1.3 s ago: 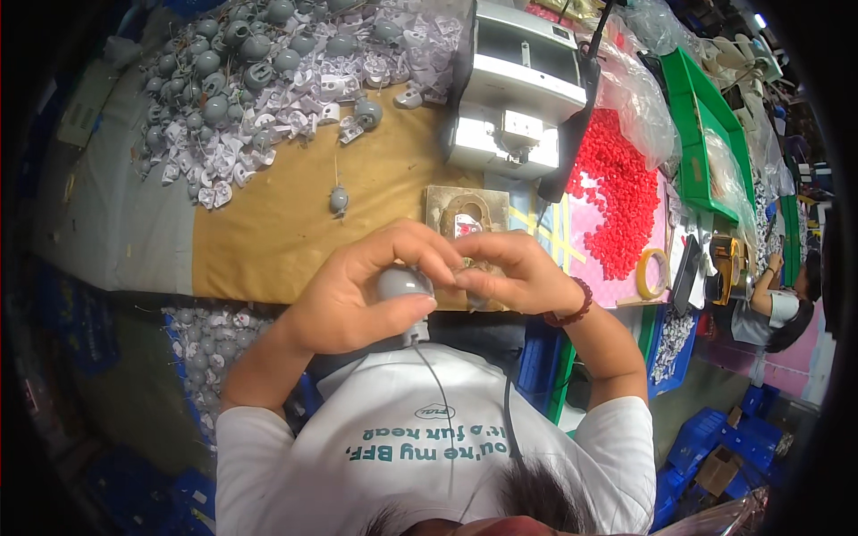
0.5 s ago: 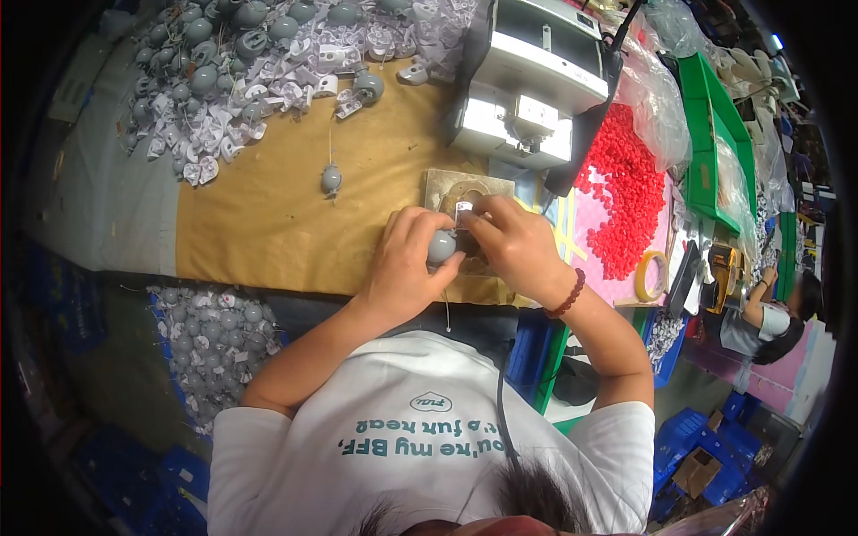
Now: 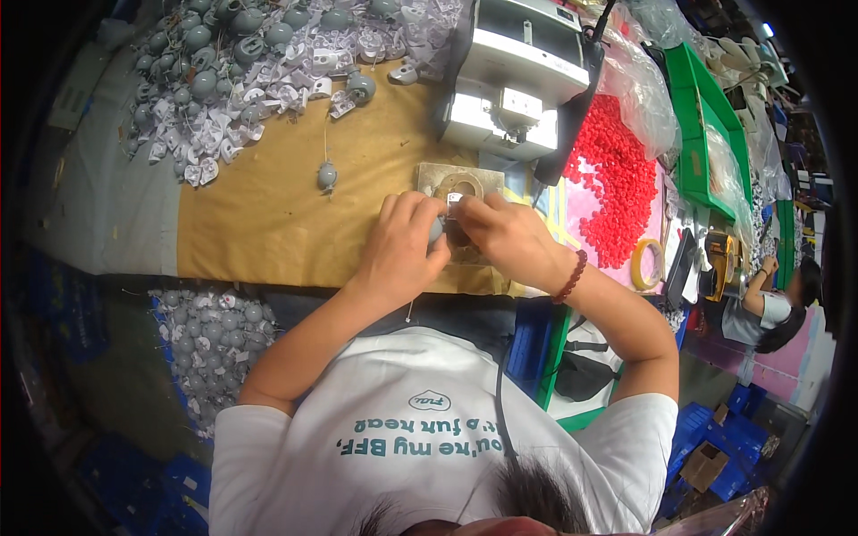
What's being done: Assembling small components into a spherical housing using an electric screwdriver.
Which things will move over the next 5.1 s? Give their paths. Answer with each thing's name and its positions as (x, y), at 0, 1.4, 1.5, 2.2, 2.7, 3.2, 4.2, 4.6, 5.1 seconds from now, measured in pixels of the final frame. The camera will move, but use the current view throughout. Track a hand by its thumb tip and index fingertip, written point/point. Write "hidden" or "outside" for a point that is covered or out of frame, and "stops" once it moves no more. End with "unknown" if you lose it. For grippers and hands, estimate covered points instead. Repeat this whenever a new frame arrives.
black electric screwdriver: (570, 117) (570, 117) (570, 117) (570, 117) (680, 135) (554, 66) (586, 155) (601, 137) (575, 114)
gray ball housing with corded small ball: (434, 230) (516, 187) (509, 191) (467, 193) (465, 191) (468, 198) (462, 198) (466, 192) (470, 203)
small white plastic insert: (454, 201) (464, 206) (463, 206) (469, 209) (467, 209) (470, 212) (461, 208) stops
left hand: (437, 238)/(440, 211) (440, 238)/(459, 212) (440, 238)/(459, 212) (456, 216)/(463, 189) (456, 216)/(461, 189) (457, 216)/(460, 188) (455, 215)/(461, 191) (457, 215)/(459, 183) (457, 221)/(461, 195)
right hand: (476, 238)/(470, 226) (517, 204)/(507, 170) (508, 206)/(500, 176) (511, 166)/(539, 132) (610, 101)/(663, 75) (510, 65)/(526, 42) (475, 184)/(512, 131) (522, 149)/(552, 117) (487, 187)/(488, 171)

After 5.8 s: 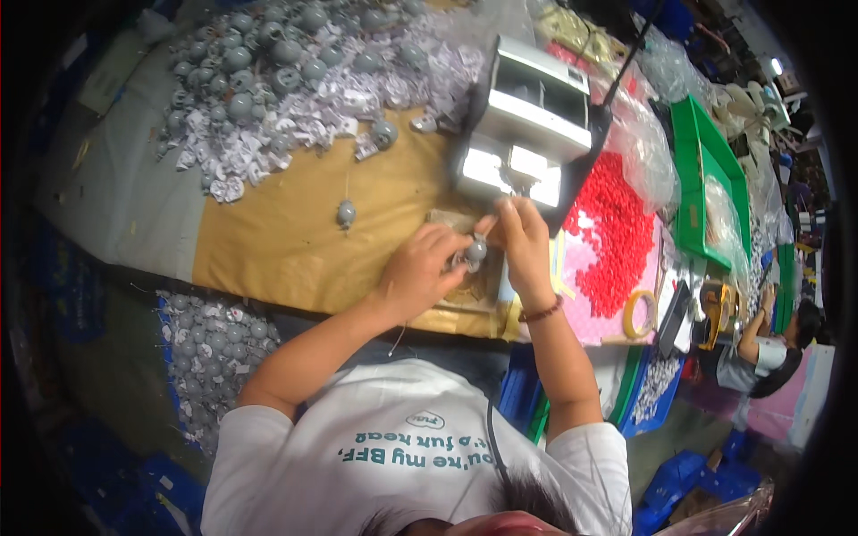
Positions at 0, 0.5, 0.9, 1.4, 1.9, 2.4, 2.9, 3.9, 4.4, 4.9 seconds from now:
gray ball housing with corded small ball: (473, 251) (437, 67) hidden hidden hidden hidden hidden hidden hidden hidden
small white plastic insert: (460, 261) (421, 62) hidden hidden hidden hidden hidden hidden hidden hidden
gray ball housing with corded small ball: (383, 134) (383, 134) (383, 134) (383, 134) (383, 134) (383, 134) (383, 134) (405, 234) (394, 291) (425, 290)
small white plastic insert: (366, 146) (366, 146) (366, 146) (350, 161) (336, 175) (404, 246) (462, 254) stops
left hand: (461, 268)/(463, 245) (399, 50)/(401, 52) (407, 68)/(408, 59) (375, 149)/(377, 121) (344, 185)/(335, 146) (408, 258)/(418, 226) (469, 267)/(497, 218) (393, 247)/(408, 214) (398, 314)/(407, 272) (440, 304)/(433, 277)
right hand: (506, 203)/(495, 207) (579, 234)/(568, 230) (600, 231)/(597, 223) (581, 227)/(583, 225) (592, 226)/(590, 213) (534, 247)/(531, 235) (476, 265)/(486, 258) (467, 273)/(466, 253) (459, 291)/(454, 257) (477, 278)/(463, 255)

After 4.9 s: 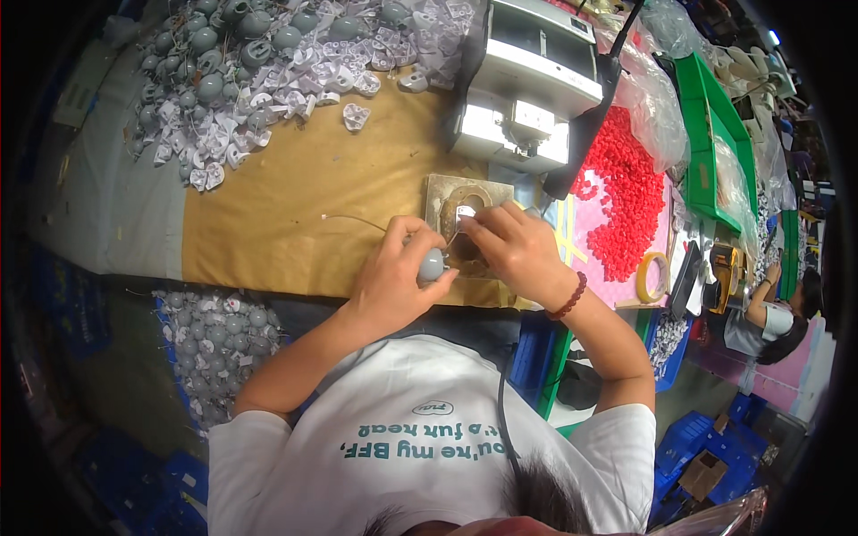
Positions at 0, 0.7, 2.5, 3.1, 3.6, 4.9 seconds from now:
gray ball housing with corded small ball: (429, 264) (424, 256) hidden (424, 227) (425, 198) hidden
left hand: (446, 277)/(437, 247) (437, 269)/(430, 243) (454, 238)/(452, 203) (451, 230)/(443, 218) (455, 201)/(439, 190) (448, 244)/(465, 225)
right hand: (485, 246)/(468, 222) (486, 255)/(470, 227) (488, 245)/(474, 230) (488, 220)/(481, 202) (485, 243)/(470, 218) (530, 244)/(520, 221)

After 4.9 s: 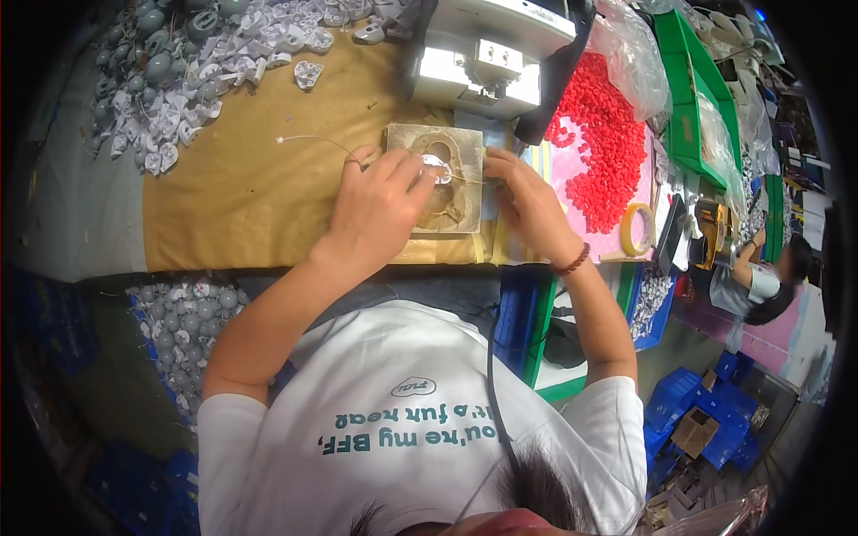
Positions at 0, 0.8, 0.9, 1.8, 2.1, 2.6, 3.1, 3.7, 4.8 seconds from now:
black electric screwdriver: (552, 80) (552, 80) (552, 80) (559, 72) (679, 89) (545, 20) (581, 69) (570, 118) (555, 66)
left hand: (413, 197)/(431, 175) (410, 200)/(424, 180) (410, 200)/(425, 179) (431, 179)/(436, 154) (429, 182)/(433, 156) (432, 182)/(433, 152) (433, 180)/(431, 150) (432, 181)/(433, 154) (434, 185)/(436, 158)
right hand: (504, 194)/(492, 169) (439, 172)/(451, 157) (436, 173)/(451, 156) (544, 69)/(566, 55) (608, 44)/(659, 28) (486, 9)/(510, 1) (460, 101)/(510, 32) (446, 145)/(480, 92) (458, 122)/(450, 124)

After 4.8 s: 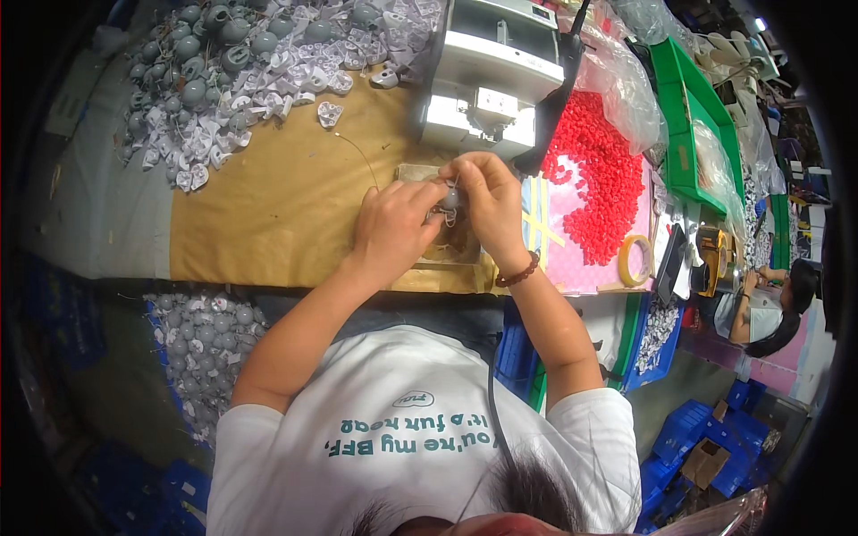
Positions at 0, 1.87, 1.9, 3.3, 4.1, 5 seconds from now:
small white plastic insert: (330, 114) (307, 167) (306, 168) (436, 205) stops
gray ball housing with corded small ball: hidden hidden hidden (286, 34) (408, 262) (457, 207)
left hand: (439, 220)/(442, 195) (311, 183)/(309, 166) (313, 183)/(311, 166) (297, 53)/(304, 5) (419, 271)/(424, 240) (418, 243)/(441, 208)
right hand: (461, 163)/(454, 165) (564, 164)/(567, 162) (564, 164)/(566, 161) (445, 223)/(444, 208) (456, 237)/(449, 223) (487, 238)/(467, 210)

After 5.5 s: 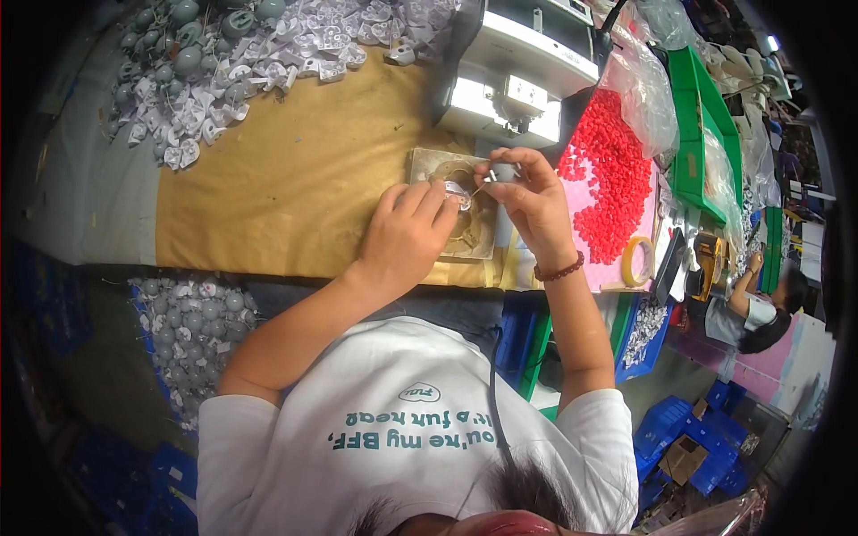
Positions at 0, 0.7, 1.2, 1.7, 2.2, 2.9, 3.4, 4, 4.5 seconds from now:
black electric screwdriver: (574, 107) (574, 107) (577, 98) (653, 55) (600, 93) (601, 130) (593, 171) (612, 125) (583, 111)
gray ball housing with corded small ball: (503, 172) (466, 180) (465, 180) (463, 184) (462, 184) hidden hidden (468, 185) (467, 190)
left hand: (437, 223)/(453, 198) (447, 212)/(457, 184) (451, 206)/(458, 180) (452, 207)/(458, 179) (453, 205)/(454, 180) (452, 205)/(454, 184) (450, 206)/(454, 188) (451, 207)/(456, 178) (448, 213)/(457, 188)
right hand: (496, 190)/(502, 156) (464, 195)/(470, 149) (571, 97)/(580, 89) (572, 38)/(602, 23) (491, 125)/(522, 110) (473, 157)/(487, 159) (465, 179)/(483, 156) (579, 124)/(603, 112) (479, 155)/(474, 150)

